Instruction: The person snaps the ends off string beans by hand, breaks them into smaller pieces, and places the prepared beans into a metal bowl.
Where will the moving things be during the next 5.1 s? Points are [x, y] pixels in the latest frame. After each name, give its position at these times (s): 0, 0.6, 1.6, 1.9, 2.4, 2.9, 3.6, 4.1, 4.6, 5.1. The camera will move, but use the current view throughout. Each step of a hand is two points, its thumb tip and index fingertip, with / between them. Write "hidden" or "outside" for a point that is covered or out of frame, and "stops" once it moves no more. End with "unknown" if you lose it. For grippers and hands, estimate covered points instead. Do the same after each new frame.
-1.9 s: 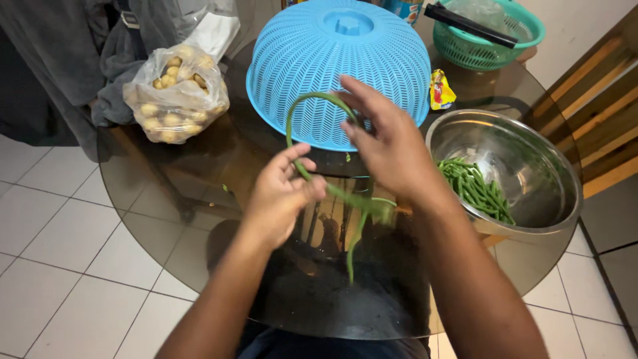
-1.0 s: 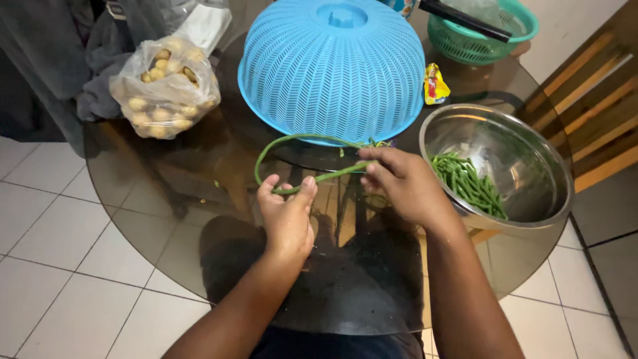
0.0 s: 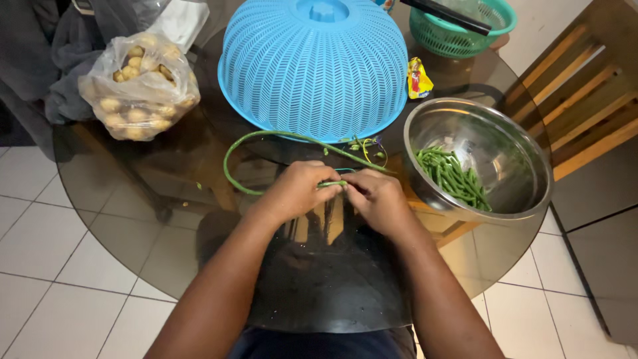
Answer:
long green string bean: [237, 143] [231, 140] [228, 143] [204, 143] [193, 158] [197, 158] [197, 160] [196, 160] [198, 160] [204, 157]
left hand: [337, 189]/[335, 179] [330, 193]/[331, 184] [311, 180]/[324, 166] [331, 200]/[332, 196] [334, 188]/[334, 177] [323, 183]/[323, 172] [325, 187]/[326, 177] [325, 187]/[327, 178] [327, 189]/[322, 181] [338, 189]/[338, 179]
right hand: [347, 188]/[343, 176] [337, 194]/[341, 190] [372, 168]/[372, 163] [334, 137]/[331, 129] [349, 191]/[346, 167] [354, 175]/[353, 169] [345, 186]/[344, 173] [343, 185]/[342, 171] [332, 188]/[329, 174] [343, 178]/[341, 173]

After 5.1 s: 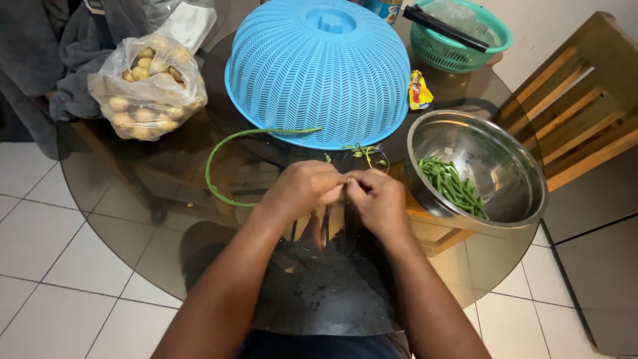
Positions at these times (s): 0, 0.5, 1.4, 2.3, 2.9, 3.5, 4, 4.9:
long green string bean: [211, 156] [219, 153] [219, 157] [222, 157] [225, 155] [227, 158] [230, 155] [237, 159]
left hand: [342, 193]/[343, 183] [347, 192]/[351, 164] [330, 184]/[331, 174] [332, 189]/[336, 177] [332, 183]/[324, 184] [336, 187]/[329, 187] [329, 187]/[347, 166] [327, 185]/[330, 178]
right hand: [347, 182]/[345, 177] [369, 164]/[373, 151] [347, 183]/[348, 171] [340, 189]/[341, 175] [336, 190]/[332, 175] [359, 171]/[363, 169] [366, 162]/[372, 145] [355, 176]/[352, 167]

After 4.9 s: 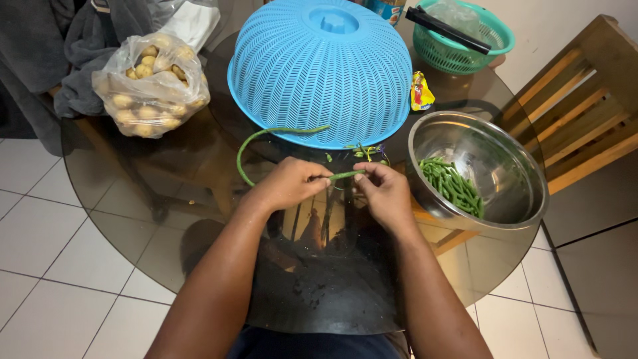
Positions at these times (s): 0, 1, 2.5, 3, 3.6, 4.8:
long green string bean: [239, 158] [240, 157] [254, 163] [240, 167] [244, 168] [252, 166]
left hand: [329, 184]/[332, 177] [331, 192]/[331, 182] [344, 189]/[344, 163] [329, 188]/[331, 180] [334, 187]/[337, 179] [332, 183]/[350, 164]
right hand: [357, 175]/[354, 167] [341, 190]/[341, 177] [349, 175]/[351, 171] [364, 173]/[358, 171] [343, 187]/[344, 174] [412, 149]/[419, 130]

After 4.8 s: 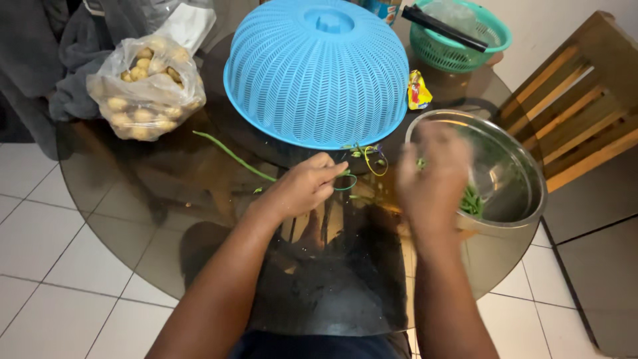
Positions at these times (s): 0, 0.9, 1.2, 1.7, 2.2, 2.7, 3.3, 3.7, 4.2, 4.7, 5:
long green string bean: [249, 168] [254, 170] [254, 170] [260, 164] [260, 170] [263, 178] [258, 175] [259, 173] [262, 176] [263, 174] [270, 170]
left hand: [330, 184]/[347, 164] [321, 186]/[332, 175] [324, 188]/[332, 178] [330, 190]/[332, 180] [341, 179]/[342, 167] [335, 184]/[350, 168] [322, 187]/[329, 174] [321, 182]/[328, 173] [331, 187]/[333, 177] [331, 191]/[330, 181] [339, 190]/[338, 181]
right hand: [409, 149]/[416, 130] [359, 183]/[356, 168] [353, 184]/[353, 170] [332, 190]/[336, 183] [356, 173]/[355, 169] [366, 163]/[369, 153] [356, 176]/[352, 170] [353, 183]/[353, 168] [339, 188]/[339, 176] [335, 189]/[337, 181] [342, 184]/[341, 181]

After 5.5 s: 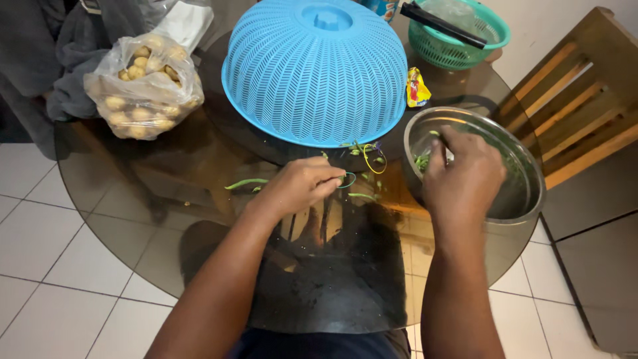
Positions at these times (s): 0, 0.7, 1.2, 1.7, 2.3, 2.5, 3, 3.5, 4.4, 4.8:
long green string bean: [259, 181] [332, 178] [334, 176] [333, 183] [333, 181] [342, 174] [332, 181] [339, 175] [336, 180] [337, 166]
left hand: [337, 184]/[342, 173] [323, 185]/[329, 176] [319, 183]/[325, 176] [326, 187]/[326, 180] [339, 191]/[339, 180] [339, 181]/[343, 170] [332, 185]/[347, 164] [326, 182]/[329, 173] [335, 188]/[334, 179] [337, 173]/[339, 159]
right hand: [431, 142]/[439, 128] [356, 176]/[351, 172] [360, 178]/[359, 164] [345, 187]/[347, 163] [343, 179]/[342, 176] [379, 162]/[379, 161] [354, 172]/[355, 158] [361, 174]/[357, 168] [340, 181]/[340, 174] [440, 147]/[445, 129]

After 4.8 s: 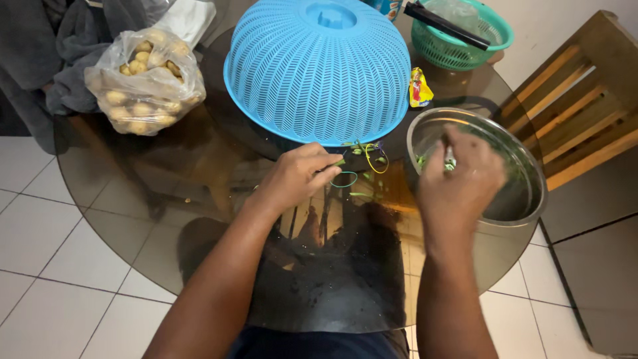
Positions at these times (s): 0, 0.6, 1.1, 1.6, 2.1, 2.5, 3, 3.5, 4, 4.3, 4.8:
long green string bean: [338, 163] [342, 169] [337, 178] [345, 174] [344, 170] hidden hidden hidden hidden hidden hidden
stainless steel bowl: [477, 168] [477, 168] [477, 168] [477, 168] [477, 168] [477, 168] [477, 168] [454, 187] [354, 243] [350, 247] [356, 243]
pile of snapped green beans: [422, 163] [422, 163] [422, 163] [422, 163] [422, 163] [422, 163] [422, 163] [429, 194] [330, 247] [320, 258] [335, 251]
left hand: [338, 170]/[340, 156] [325, 170]/[330, 160] [330, 179]/[334, 170] [347, 178]/[348, 168] [335, 167]/[335, 160] [325, 185]/[340, 174] [335, 185]/[345, 175] [355, 178]/[359, 161] [282, 200]/[301, 169] [278, 203]/[303, 177] [282, 199]/[306, 175]
right hand: [441, 145]/[447, 127] [360, 170]/[361, 163] [341, 181]/[341, 169] [350, 174]/[344, 175] [354, 167]/[350, 164] [361, 188]/[358, 164] [454, 163]/[453, 140] [397, 218]/[396, 215] [372, 253]/[350, 212] [359, 288]/[310, 234] [374, 214]/[354, 192]

